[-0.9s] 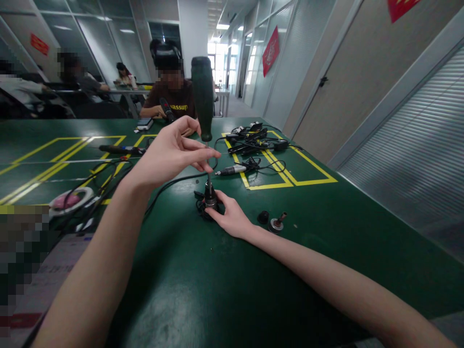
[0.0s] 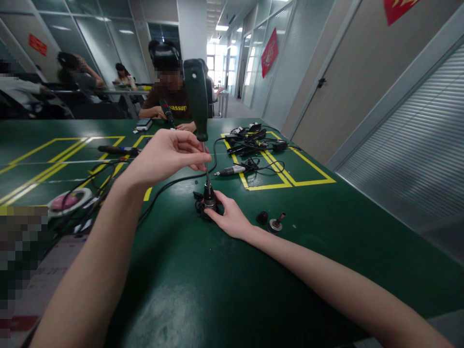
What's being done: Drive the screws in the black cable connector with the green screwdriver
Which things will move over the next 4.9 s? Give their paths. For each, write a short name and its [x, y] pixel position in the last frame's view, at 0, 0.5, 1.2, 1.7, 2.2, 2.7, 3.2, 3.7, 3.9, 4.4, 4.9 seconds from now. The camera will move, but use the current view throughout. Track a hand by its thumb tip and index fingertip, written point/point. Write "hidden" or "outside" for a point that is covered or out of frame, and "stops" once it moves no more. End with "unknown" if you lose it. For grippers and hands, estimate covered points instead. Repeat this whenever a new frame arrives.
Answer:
green-handled screwdriver: [201, 127] [204, 127] [201, 127] [201, 127] [206, 127] [200, 127] [204, 126] [204, 127] [206, 128] [212, 127] [225, 128]
left hand: [218, 160]/[205, 160] [215, 166]/[213, 162] [214, 170]/[209, 165] [215, 169]/[208, 165] [217, 167]/[205, 165] [213, 167]/[204, 166] [212, 167]/[204, 166] [216, 167]/[203, 166] [216, 166]/[203, 166] [216, 183]/[208, 167] [221, 212]/[218, 211]

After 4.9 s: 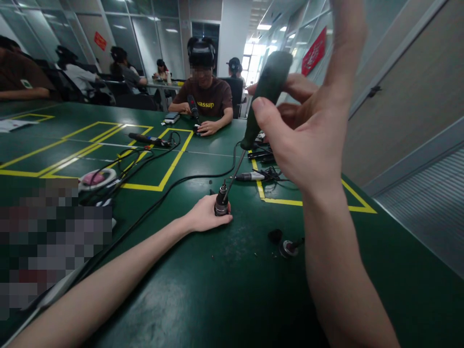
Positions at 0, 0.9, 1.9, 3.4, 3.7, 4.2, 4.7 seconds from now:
green-handled screwdriver: [253, 131] [290, 153] [294, 163] [291, 169] stops
black connector with coiled cable: [221, 204] [222, 203] [220, 203] [213, 202] stops
left hand: [230, 218]/[228, 216] [222, 211]/[217, 212] [225, 208]/[215, 210] [219, 206]/[210, 206] stops
right hand: [255, 102]/outside [311, 96]/[298, 123] [286, 111]/[319, 145] [275, 156]/[299, 153] [276, 134]/[304, 156] [277, 140]/[304, 154] [280, 135]/[302, 154]

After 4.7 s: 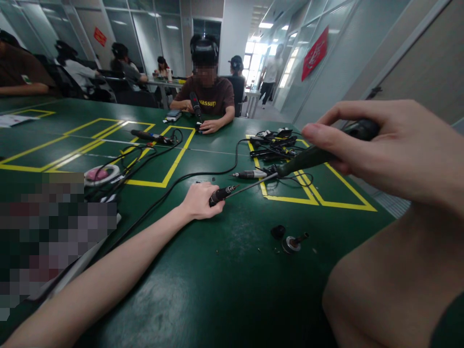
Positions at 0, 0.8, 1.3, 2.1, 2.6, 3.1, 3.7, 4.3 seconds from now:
right hand: [293, 127]/[311, 149] [292, 136]/[311, 134] [283, 137]/[310, 137] [284, 132]/[308, 140] [285, 139]/[309, 138] [285, 138]/[307, 141] [281, 144]/[304, 144] [284, 125]/[304, 147]

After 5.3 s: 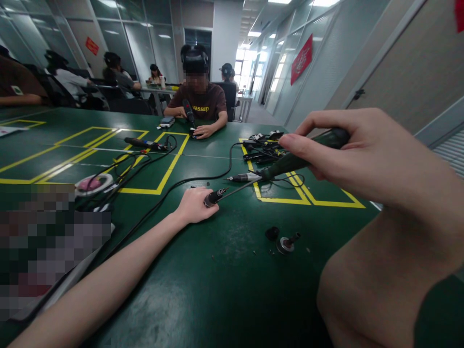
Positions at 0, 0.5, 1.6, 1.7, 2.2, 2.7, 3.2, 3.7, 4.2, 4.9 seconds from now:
right hand: [274, 144]/[290, 159] [275, 140]/[293, 160] [274, 142]/[290, 156] [275, 146]/[287, 156] [270, 146]/[289, 156] [275, 169]/[289, 155] [277, 156]/[289, 149] [271, 156]/[286, 155] [273, 150]/[285, 156] [274, 162]/[283, 148]

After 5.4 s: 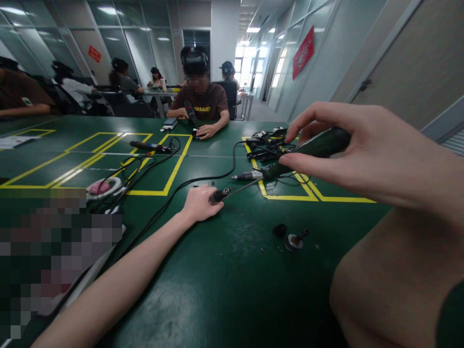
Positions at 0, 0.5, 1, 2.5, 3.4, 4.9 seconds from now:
right hand: [282, 158]/[288, 148] [280, 150]/[289, 150] [279, 151]/[289, 151] [270, 139]/[290, 156] [277, 162]/[290, 147] [274, 156]/[287, 147]

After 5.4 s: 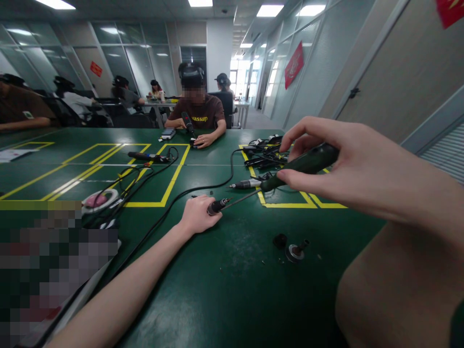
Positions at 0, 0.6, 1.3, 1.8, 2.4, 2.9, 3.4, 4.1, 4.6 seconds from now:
left hand: [215, 213]/[211, 214] [215, 212]/[211, 214] [216, 213]/[211, 214] [216, 212]/[211, 213] [216, 213]/[211, 214] [216, 212]/[211, 214] [216, 213]/[211, 213] [216, 212]/[211, 213] [219, 210]/[217, 203]
right hand: [271, 171]/[280, 158] [270, 172]/[281, 159] [270, 162]/[281, 163] [260, 160]/[277, 163] [265, 165]/[277, 161] [268, 175]/[277, 159] [275, 171]/[280, 157] [269, 155]/[282, 152] [273, 167]/[280, 152]

